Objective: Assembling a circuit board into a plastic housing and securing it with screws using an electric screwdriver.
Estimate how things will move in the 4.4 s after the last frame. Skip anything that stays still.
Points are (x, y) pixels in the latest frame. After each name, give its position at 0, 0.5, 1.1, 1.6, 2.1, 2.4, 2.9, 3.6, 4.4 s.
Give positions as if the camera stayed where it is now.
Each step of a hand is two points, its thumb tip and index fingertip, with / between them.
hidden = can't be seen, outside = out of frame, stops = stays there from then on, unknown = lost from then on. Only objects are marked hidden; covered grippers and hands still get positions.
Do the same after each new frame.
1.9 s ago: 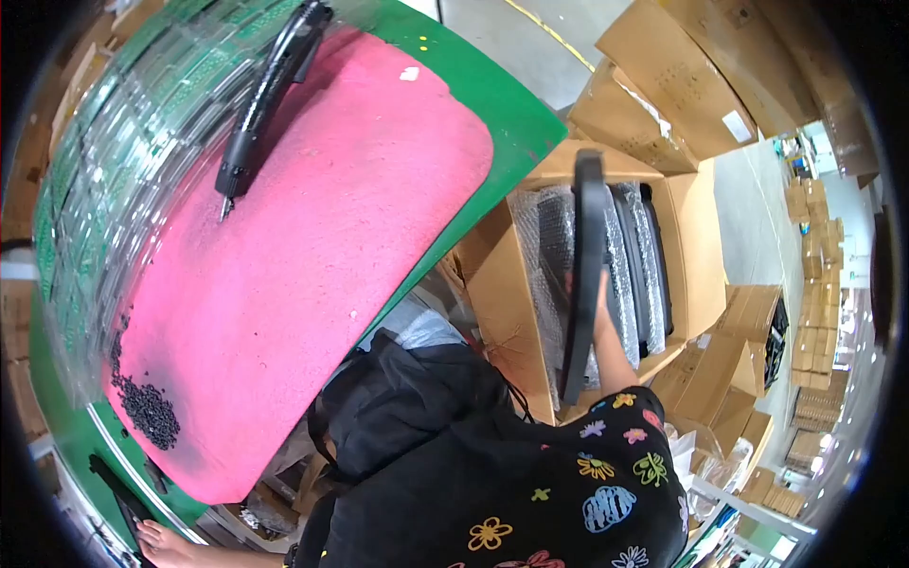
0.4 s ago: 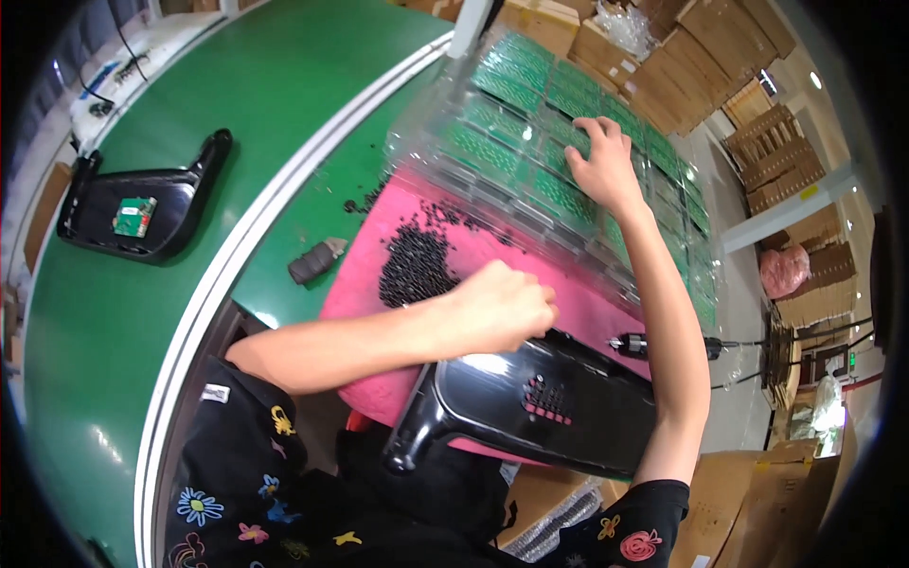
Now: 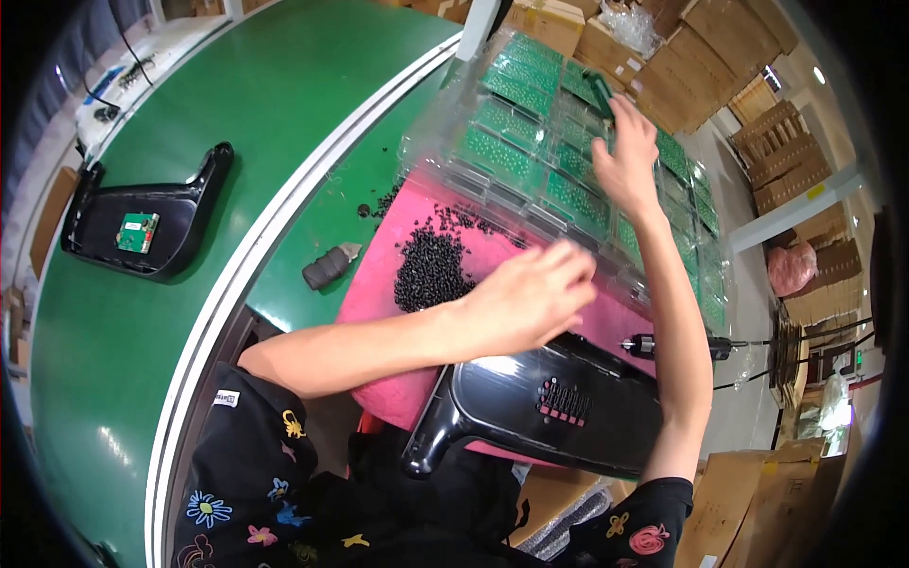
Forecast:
green circuit board: (602, 97) (642, 302) (575, 447) (570, 429) (563, 393) stops
black electric screwdriver: (679, 346) (679, 346) (679, 346) (679, 346) (679, 346) (679, 346) (679, 346) (679, 346) (701, 352)
left hand: (572, 323)/(584, 297) (595, 358)/(622, 309) (509, 442)/(574, 423) (517, 433)/(560, 385) (514, 399)/(551, 355) (514, 400)/(549, 356) (511, 403)/(542, 356) (486, 255)/(477, 242) (464, 265)/(472, 257)
right hand: (602, 139)/(615, 98) (644, 396)/(680, 323) (615, 448)/(626, 433) (585, 472)/(611, 422) (582, 427)/(608, 388) (581, 429)/(606, 389) (581, 429)/(606, 388) (707, 359)/(733, 330) (742, 351)/(735, 311)

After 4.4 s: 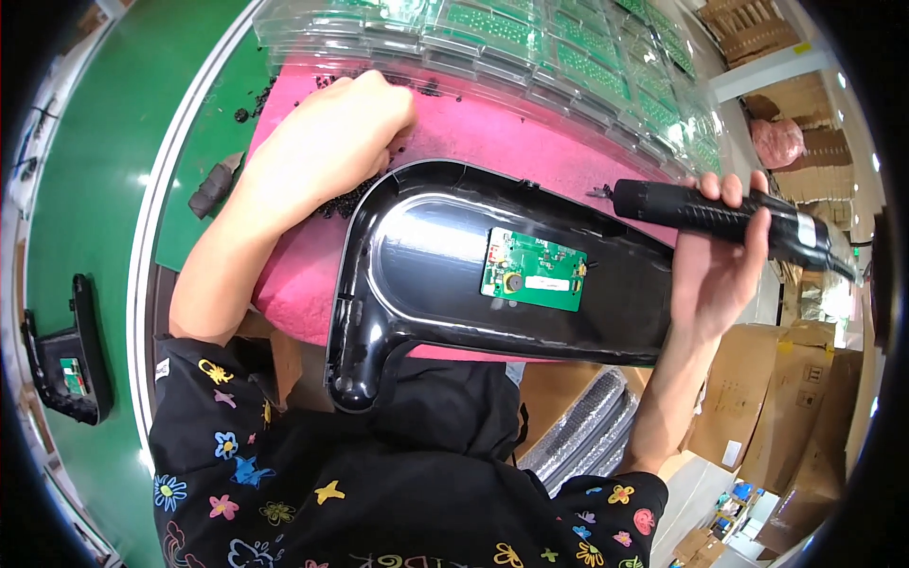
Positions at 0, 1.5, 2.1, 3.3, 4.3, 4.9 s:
black electric screwdriver: (717, 220) (703, 324) (723, 307) (706, 295) (664, 265) (661, 223)
left hand: (378, 137)/(385, 125) (533, 279)/(568, 233) (525, 200)/(538, 187) (500, 273)/(502, 257) (513, 217)/(488, 209) (488, 235)/(491, 217)
right hand: (770, 224)/(753, 169) (750, 447)/(808, 317) (771, 333)/(775, 253) (731, 294)/(744, 240) (677, 262)/(695, 204) (607, 227)/(629, 158)

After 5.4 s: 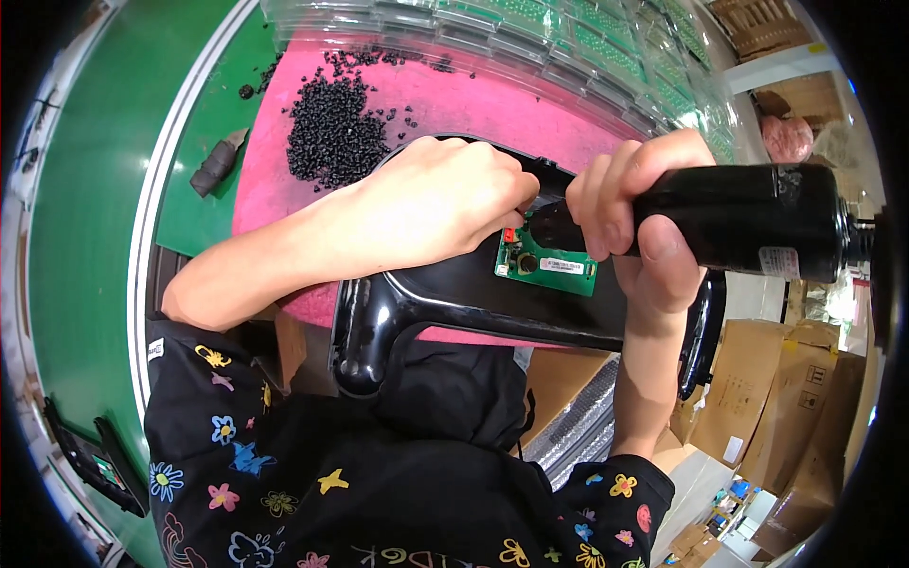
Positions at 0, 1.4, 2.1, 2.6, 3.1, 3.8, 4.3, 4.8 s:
black electric screwdriver: (689, 223) (693, 306) (739, 319) (744, 342) (739, 341) (721, 350) (727, 356) (724, 320)
small black screws: hidden hidden (539, 240) (550, 232) (550, 249) (545, 258) hidden hidden
left hand: (509, 222)/(510, 199) (517, 226)/(502, 210) (531, 257)/(529, 233) (530, 240)/(538, 224) (542, 247)/(538, 232) (529, 264)/(531, 252) (539, 270)/(564, 231) (517, 235)/(546, 205)
right hand: (654, 227)/(639, 175) (628, 316)/(643, 259) (768, 343)/(779, 273) (804, 414)/(806, 317) (802, 408)/(805, 330) (796, 430)/(808, 346) (787, 421)/(801, 346) (724, 310)/(732, 276)

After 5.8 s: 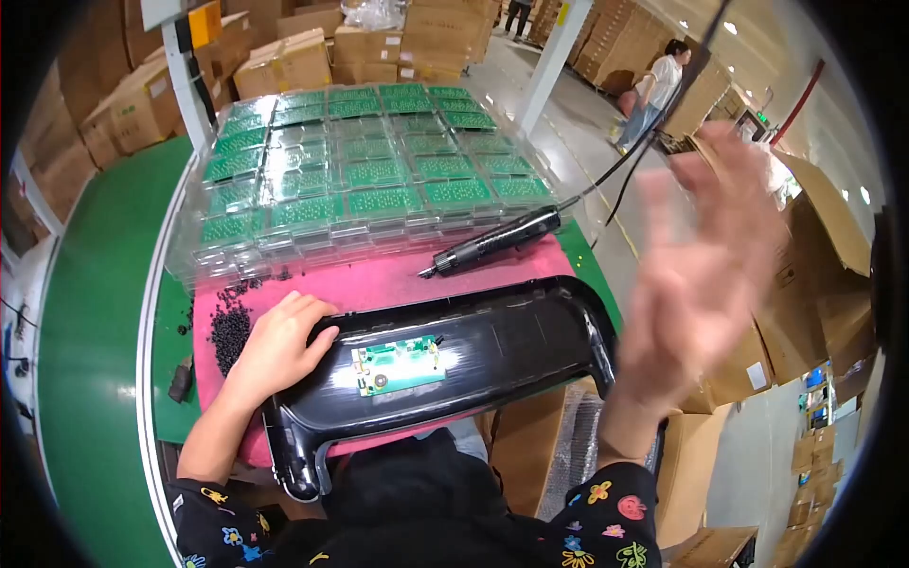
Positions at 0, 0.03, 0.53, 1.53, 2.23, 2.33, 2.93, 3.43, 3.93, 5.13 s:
black plastic housing: (440, 362) (441, 360) (541, 358) (469, 305) (82, 390) (82, 400) (81, 421) (81, 421) (81, 421) hidden
green circuit board: (399, 365) (399, 365) (379, 369) (321, 381) (90, 404) (89, 410) hidden hidden hidden hidden
bubble wrap sheet: hidden hidden hidden hidden hidden hidden hidden (660, 418) (572, 455) (551, 436)
left hand: (332, 331)/(330, 313) (332, 329)/(330, 311) (333, 368)/(333, 351) (229, 389)/(216, 367) (94, 429)/(97, 416) (93, 417)/(95, 398) (97, 404)/(70, 388) (426, 431)/(446, 422) (463, 440)/(472, 438) (483, 479)/(493, 477)
right hand: (626, 257)/(682, 161) (683, 265)/(758, 147) unknown

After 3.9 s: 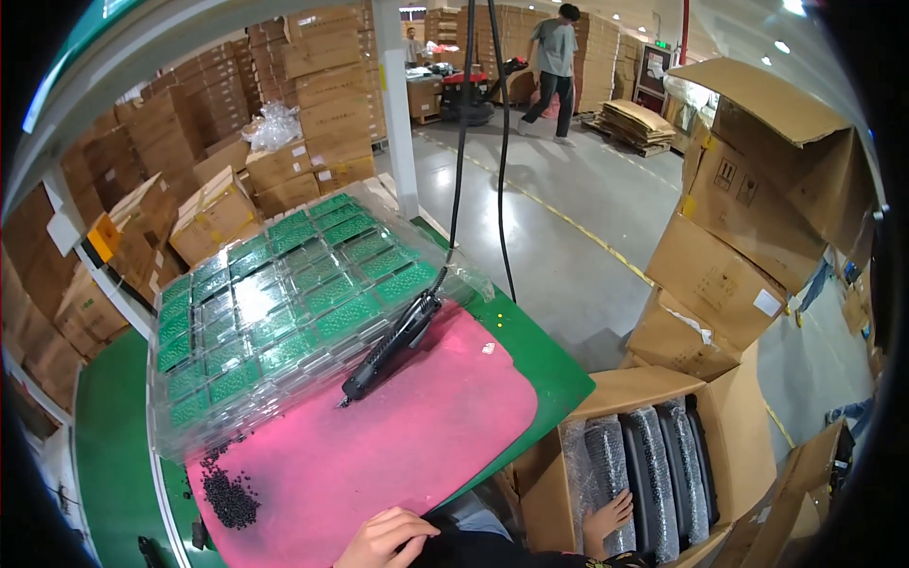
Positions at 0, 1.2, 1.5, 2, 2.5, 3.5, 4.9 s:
bubble wrap sheet: (608, 476) (580, 467) (585, 482) (603, 487) (617, 493) (677, 494) (576, 493)
left hand: (425, 537)/(433, 534) (488, 552)/(498, 547) (508, 537)/(514, 533) (575, 524)/(596, 491) (564, 537)/(580, 502) (557, 531)/(586, 505) (556, 528)/(566, 515)
right hand: (589, 510)/(630, 492) (570, 509)/(574, 512) (605, 508)/(605, 510) (629, 518)/(628, 519) (658, 519)/(652, 525) (779, 496)/(761, 509) (574, 532)/(573, 531)

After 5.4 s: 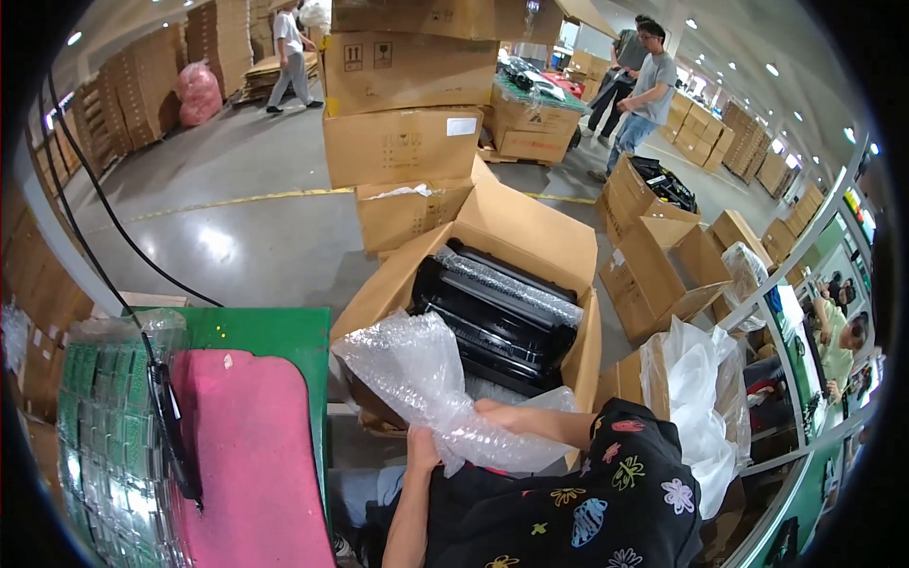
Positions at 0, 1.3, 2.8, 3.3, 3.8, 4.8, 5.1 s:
bubble wrap sheet: (440, 395) (448, 432) hidden (462, 456) (445, 450) (484, 461) (480, 466)
bubble wrap sheet: (508, 284) (508, 284) (508, 284) (434, 344) (478, 324) (467, 371) (460, 378)
left hand: (451, 434)/(445, 416) (437, 435)/(401, 409) unknown
right hand: (465, 410)/(460, 417) (459, 410)/(459, 409) (506, 406)/(494, 429) (477, 384)/(473, 384) (487, 379)/(478, 369) (490, 374)/(503, 332) (477, 407)/(476, 373)

